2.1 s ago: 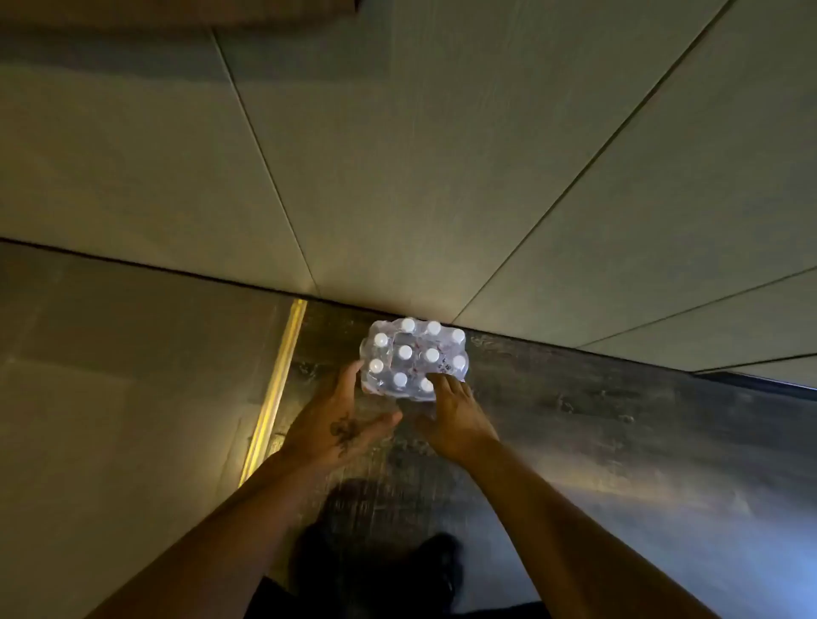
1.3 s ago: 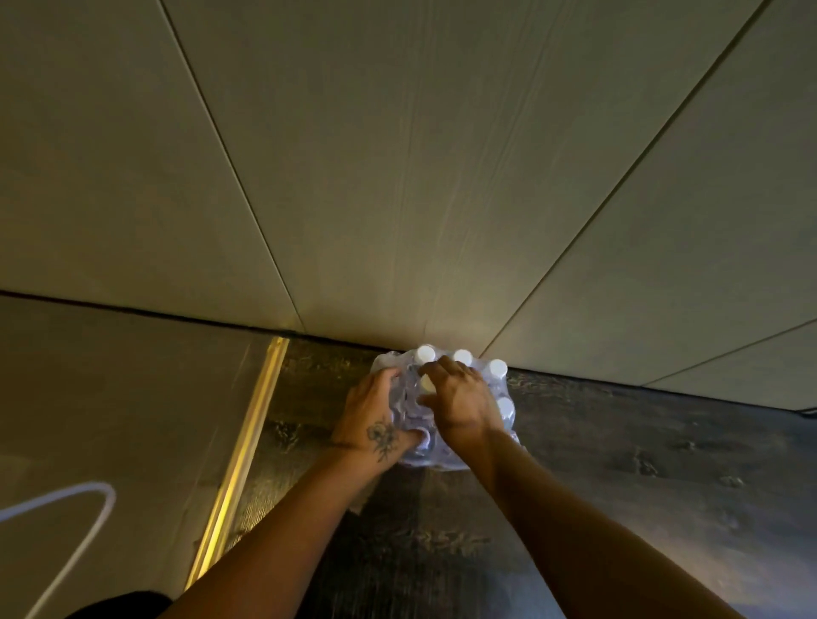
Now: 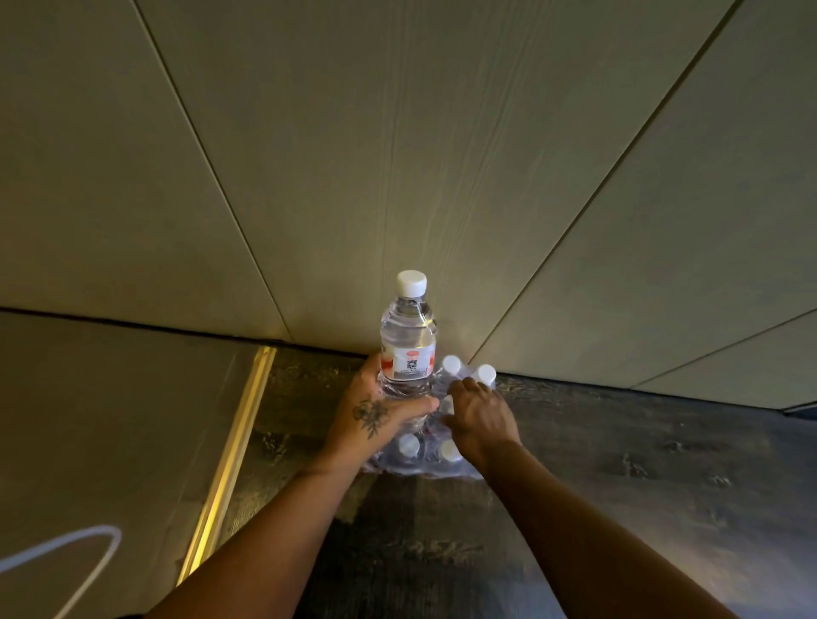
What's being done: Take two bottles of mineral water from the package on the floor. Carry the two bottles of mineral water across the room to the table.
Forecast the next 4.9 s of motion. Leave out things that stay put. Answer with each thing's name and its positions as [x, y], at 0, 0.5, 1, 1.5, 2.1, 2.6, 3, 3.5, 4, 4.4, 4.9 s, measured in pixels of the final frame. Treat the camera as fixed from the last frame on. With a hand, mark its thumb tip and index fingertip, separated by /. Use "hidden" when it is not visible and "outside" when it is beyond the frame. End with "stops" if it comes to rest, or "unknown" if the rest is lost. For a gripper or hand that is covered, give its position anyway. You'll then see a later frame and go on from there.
clear water bottle with red and white label: [408, 350] [411, 331] [418, 331] [438, 335] [443, 249] hidden hidden hidden hidden hidden hidden
clear water bottle with red and white label: [446, 408] [461, 369] [480, 322] [493, 316] [533, 291] hidden hidden hidden hidden hidden hidden
left hand: [441, 404]/[414, 362] [448, 391]/[408, 338] [444, 396]/[438, 375] [461, 404]/[436, 351] [462, 353]/[408, 287] unknown
right hand: [441, 414]/[450, 384] [477, 326]/[488, 328] [521, 240]/[510, 255] [457, 360]/[474, 318] [513, 334]/[525, 292] unknown

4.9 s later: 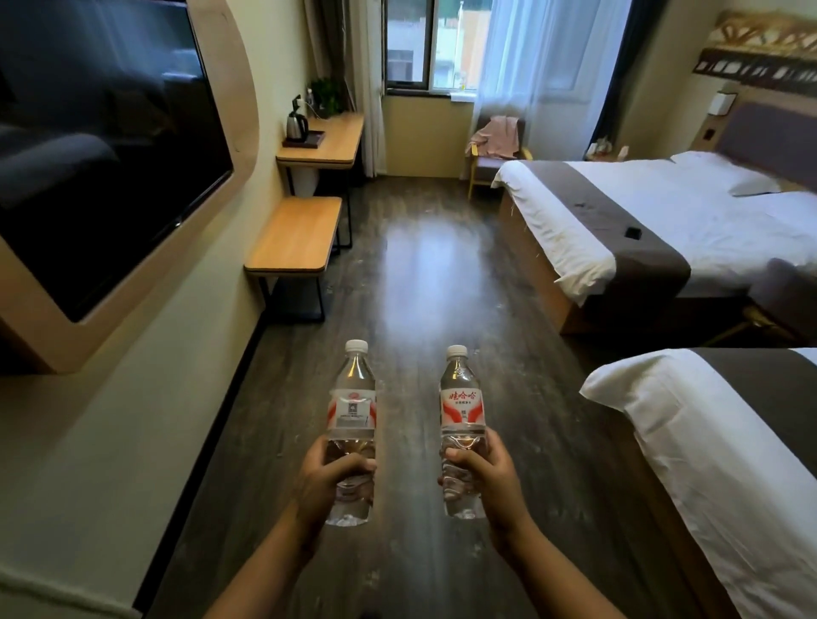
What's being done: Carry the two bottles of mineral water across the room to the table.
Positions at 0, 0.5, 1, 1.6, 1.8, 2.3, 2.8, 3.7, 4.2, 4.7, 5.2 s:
clear water bottle with red and white label: [351, 431] [371, 254] [386, 182] [382, 136] [386, 127] [394, 110] [390, 101] [389, 85] [383, 82] [368, 77] [357, 83]
clear water bottle with red and white label: [462, 429] [440, 267] [435, 191] [420, 145] [419, 135] [422, 114] [415, 102] [411, 90] [403, 83] [384, 78] [362, 83]
left hand: [370, 467]/[361, 435] [380, 268]/[376, 265] [395, 189]/[390, 190] [388, 139]/[385, 145] [391, 129]/[388, 135] [399, 112]/[396, 118] [395, 101]/[392, 107] [394, 85]/[391, 89] [386, 86]/[385, 84] [375, 77]/[370, 83] [364, 85]/[357, 86]
right hand: [448, 451]/[457, 428] [429, 278]/[438, 274] [429, 199]/[433, 196] [414, 149]/[418, 149] [415, 136]/[419, 141] [418, 115]/[421, 119] [412, 103]/[414, 107] [408, 89]/[410, 93] [400, 82]/[403, 87] [384, 78]/[383, 81] [365, 83]/[360, 87]

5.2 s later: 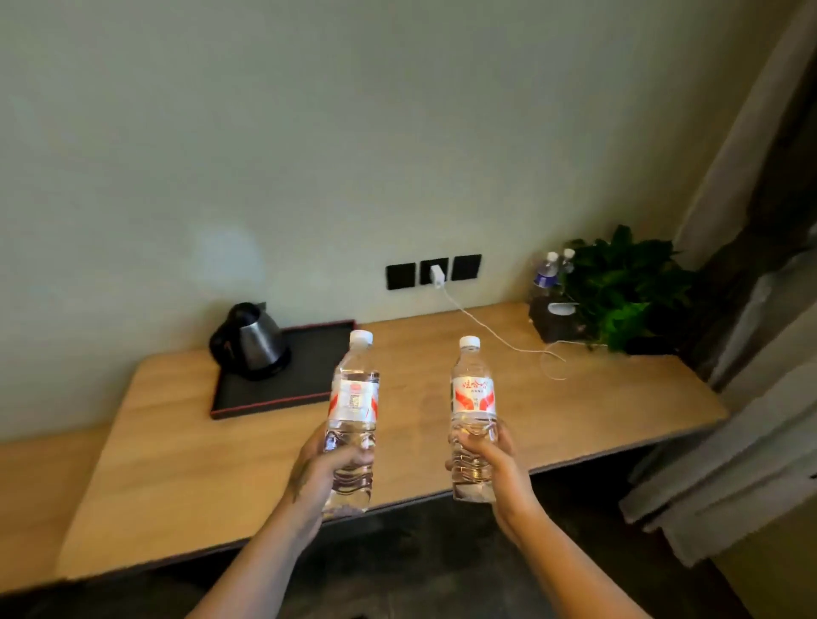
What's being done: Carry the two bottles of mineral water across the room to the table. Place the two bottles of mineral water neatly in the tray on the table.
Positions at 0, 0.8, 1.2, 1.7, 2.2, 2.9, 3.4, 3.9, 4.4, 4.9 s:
clear water bottle with red and white label: [352, 421] [184, 438] [192, 420] [237, 369] [249, 310] [271, 322] [289, 317] [297, 327] [301, 322] [292, 306]
clear water bottle with red and white label: [472, 416] [309, 409] [305, 411] [317, 358] [313, 311] [322, 314] [327, 319] [326, 324] [322, 312] [313, 303]
left hand: [372, 461]/[362, 427] [208, 470]/[210, 443] [208, 454]/[220, 426] [251, 392]/[250, 379] [267, 327]/[262, 319] [282, 334]/[282, 327] [305, 333]/[293, 320] [307, 343]/[296, 329] [313, 339]/[304, 319] [294, 299]/[290, 276]
right hand: [458, 442]/[469, 418] [293, 436]/[313, 412] [286, 436]/[311, 414] [304, 369]/[317, 366] [303, 324]/[314, 316] [318, 334]/[322, 310] [321, 337]/[329, 314] [328, 342]/[329, 322] [320, 327]/[330, 299] [308, 296]/[312, 283]

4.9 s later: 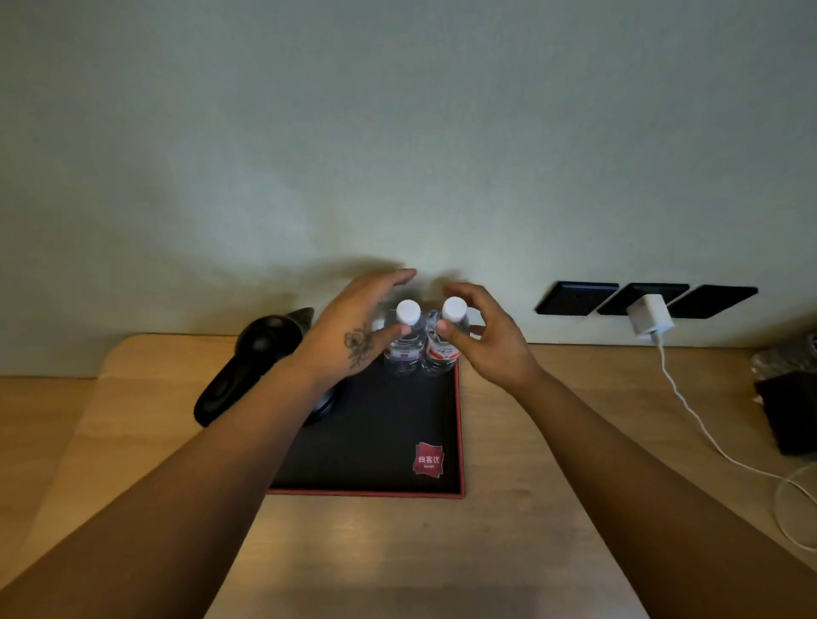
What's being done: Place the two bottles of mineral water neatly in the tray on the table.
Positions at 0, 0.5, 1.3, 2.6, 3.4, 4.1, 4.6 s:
left hand: [410, 328]/[411, 273] [403, 335]/[411, 310] [425, 328]/[407, 304] [413, 370]/[400, 336] [405, 379]/[386, 346] [419, 341]/[386, 287] outside/[193, 454]
right hand: [437, 324]/[447, 290] [439, 330]/[447, 311] [441, 329]/[451, 307] [431, 367]/[459, 335] [438, 377]/[469, 335] [465, 347]/[489, 272] [414, 587]/[498, 373]

